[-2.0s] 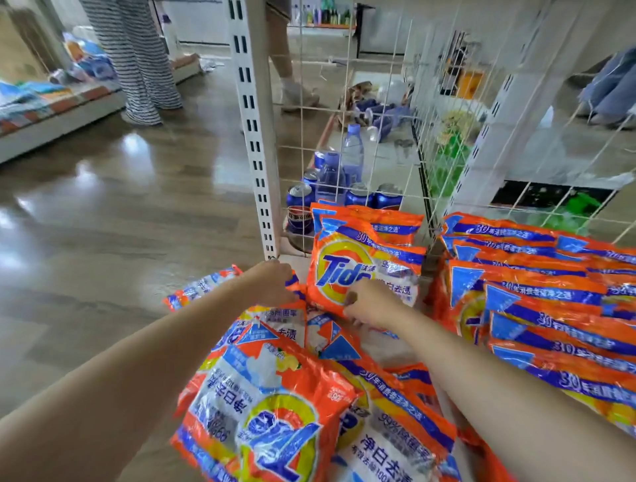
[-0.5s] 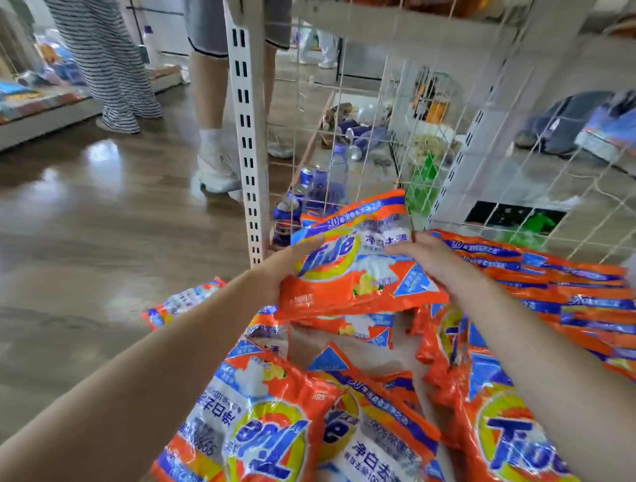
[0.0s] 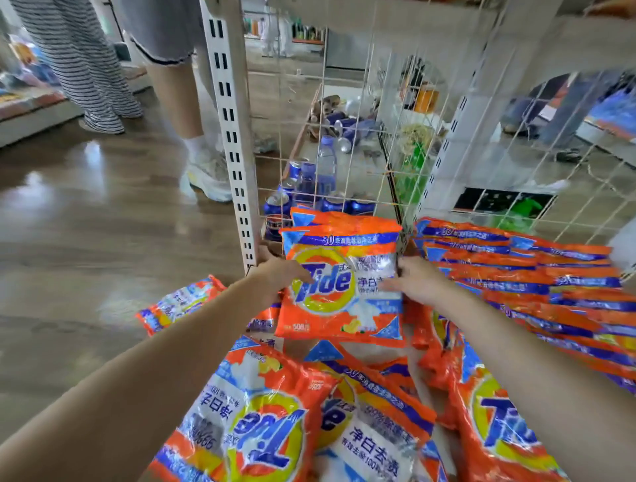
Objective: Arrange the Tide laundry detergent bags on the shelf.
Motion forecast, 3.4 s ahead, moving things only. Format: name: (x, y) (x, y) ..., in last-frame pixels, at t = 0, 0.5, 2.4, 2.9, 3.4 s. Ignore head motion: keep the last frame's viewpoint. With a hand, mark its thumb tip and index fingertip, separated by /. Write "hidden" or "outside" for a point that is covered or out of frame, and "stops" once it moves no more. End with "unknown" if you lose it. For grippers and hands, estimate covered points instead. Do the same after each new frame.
orange Tide detergent bag: (341, 281) (350, 293) (346, 303) (342, 320) (378, 362)
orange Tide detergent bag: (243, 417) (243, 417) (243, 417) (250, 387) (259, 345)
left hand: (317, 279)/(301, 284) (303, 282)/(298, 289) unknown
right hand: (377, 283)/(382, 282) (392, 299)/(392, 295) (393, 320)/(389, 308) (377, 328)/(385, 327) (316, 348)/(311, 327)

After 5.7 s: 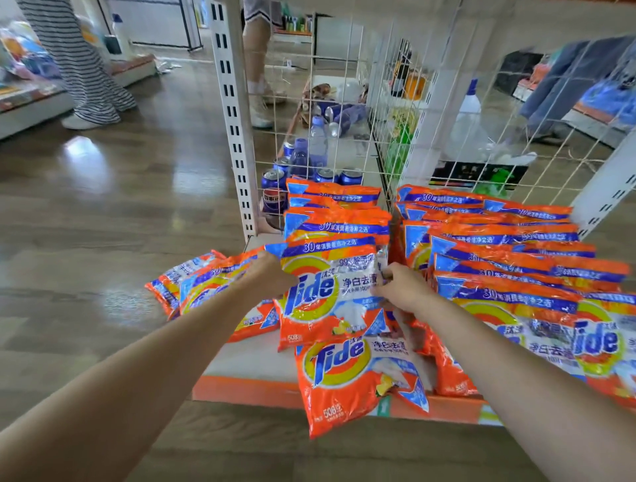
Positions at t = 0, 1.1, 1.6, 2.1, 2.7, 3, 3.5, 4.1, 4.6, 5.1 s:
orange Tide detergent bag: (328, 290) (341, 287) (338, 249) stops
orange Tide detergent bag: (358, 373) (380, 370) (311, 272) (337, 315) (350, 306) (344, 329) (335, 290) (333, 313) stops
orange Tide detergent bag: (227, 293) (227, 293) (227, 293) (227, 293) (227, 293) (227, 293) (227, 293) (227, 293) (227, 298) (218, 283)
left hand: (297, 276)/(278, 274) (345, 349)/(339, 339) (314, 225)/(308, 189) (293, 305)/(275, 304) (304, 249)/(297, 249) (330, 349)/(303, 298) (304, 322)/(290, 271) (277, 293)/(251, 308) (206, 298)/(203, 311) (213, 272)/(207, 266)
right hand: (369, 287)/(377, 282) (372, 302)/(366, 297) (370, 265)/(358, 295) (376, 317)/(373, 298) (391, 282)/(393, 287) (382, 364)/(382, 325) (364, 323)/(368, 285) (375, 314)/(395, 294) (335, 305)/(334, 286) (321, 301)/(329, 296)

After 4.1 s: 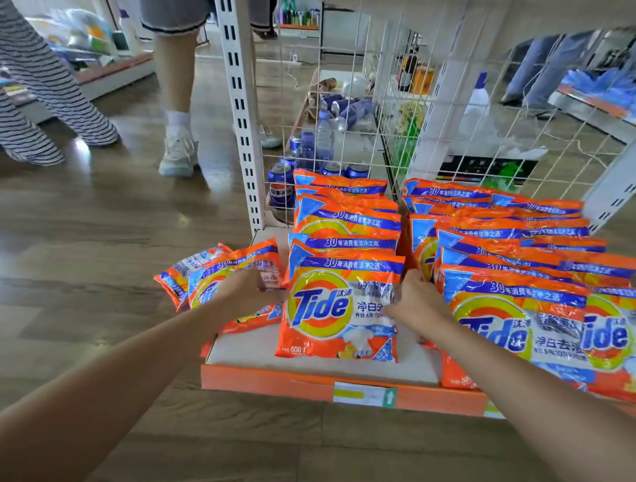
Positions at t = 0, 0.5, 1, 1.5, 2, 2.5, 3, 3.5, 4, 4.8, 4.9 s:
orange Tide detergent bag: (340, 306) (341, 309) (340, 309) (352, 257) stops
orange Tide detergent bag: (237, 288) (236, 289) (227, 274) (322, 259) (358, 293) (348, 321) (346, 295) (337, 317) (338, 327) stops
orange Tide detergent bag: hidden hidden (210, 310) (210, 310) (210, 310) (210, 310) (210, 310) (210, 310) (213, 292) (246, 246) (273, 246)
left hand: (285, 285)/(259, 299) (215, 290)/(211, 302) (222, 264)/(216, 258) (317, 250)/(321, 236) (339, 261)/(331, 247) (317, 369)/(310, 320) (308, 333)/(303, 301) (248, 330)/(242, 326) (233, 268)/(220, 279) (263, 193)/(269, 200) (297, 186)/(304, 194)
right hand: (382, 307)/(402, 287) (341, 297)/(340, 279) (328, 294)/(335, 289) (351, 278)/(346, 255) (388, 307)/(378, 272) (376, 373)/(379, 328) (369, 342)/(377, 309) (354, 289)/(376, 290) (291, 276)/(289, 264) (254, 305)/(249, 269) (295, 275)/(293, 262)

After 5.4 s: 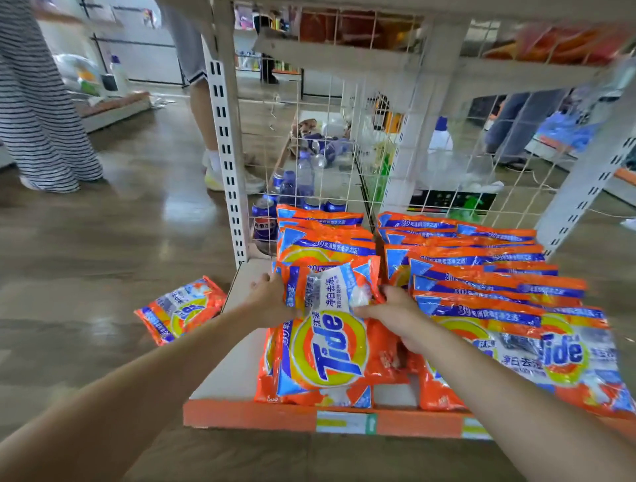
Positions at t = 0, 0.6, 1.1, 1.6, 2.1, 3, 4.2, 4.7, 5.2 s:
orange Tide detergent bag: (333, 330) (512, 348) (534, 285) (528, 363) (533, 369) (455, 342) (449, 352) stops
left hand: (308, 312)/(281, 277) (455, 294)/(458, 302) (446, 260)/(459, 284) (494, 336)/(528, 293) (487, 346)/(482, 336) (434, 315)/(420, 303) (381, 303)/(378, 297) (170, 336)/(164, 336) (185, 341)/(182, 323)
right hand: (350, 309)/(354, 294) (501, 332)/(484, 303) (536, 299)/(537, 280) (525, 364)/(528, 351) (555, 345)/(549, 347) (489, 321)/(488, 322) (411, 317)/(401, 305) (269, 311)/(261, 283) (262, 314)/(263, 289)

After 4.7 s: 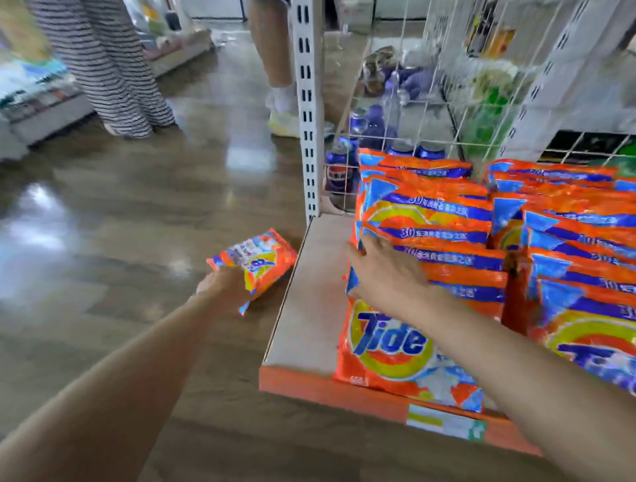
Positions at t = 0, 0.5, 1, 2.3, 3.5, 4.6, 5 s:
orange Tide detergent bag: (253, 264) (252, 260) (273, 272) (601, 273) outside outside outside
left hand: (243, 292)/(236, 290) (255, 296)/(252, 277) (285, 206)/(289, 211) outside/(620, 225) outside outside outside
right hand: (354, 279)/(345, 245) (344, 282)/(345, 251) (331, 302)/(340, 261) outside/(618, 260) outside outside outside

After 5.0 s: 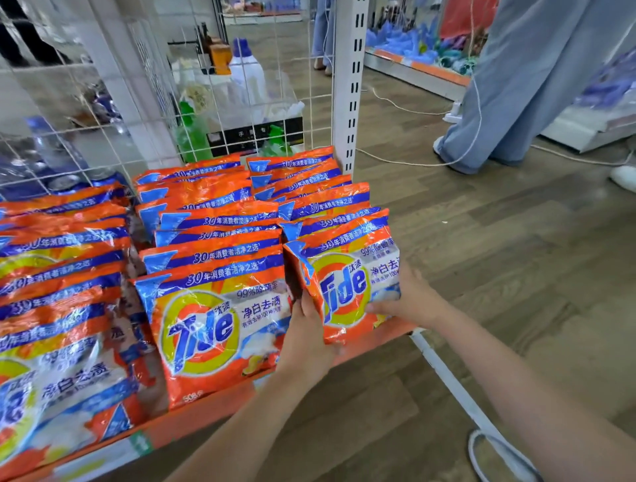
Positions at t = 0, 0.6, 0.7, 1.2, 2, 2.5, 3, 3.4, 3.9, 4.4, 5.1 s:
orange Tide detergent bag: (298, 182) (298, 182) (298, 182) (298, 182) (298, 182) (298, 182) (298, 182) (310, 176) (308, 183) (311, 175) (315, 171)
left hand: (347, 343)/(313, 288) (302, 238)/(307, 245) (293, 237)/(287, 258) (275, 235)/(283, 232) (260, 211)/(261, 212) (277, 203)/(270, 199) (276, 180)/(272, 186) (276, 186)/(257, 187) (275, 181)/(259, 176) (274, 165)/(273, 169) (282, 189)/(274, 187)
right hand: (363, 311)/(377, 266) (386, 233)/(379, 229) (387, 238)/(385, 239) (392, 240)/(397, 231) (374, 191)/(368, 191) (350, 192)/(347, 188) (350, 178)/(349, 177) (342, 165)/(343, 163) (342, 172)/(342, 170) (335, 164)/(334, 160) (360, 198)/(362, 192)

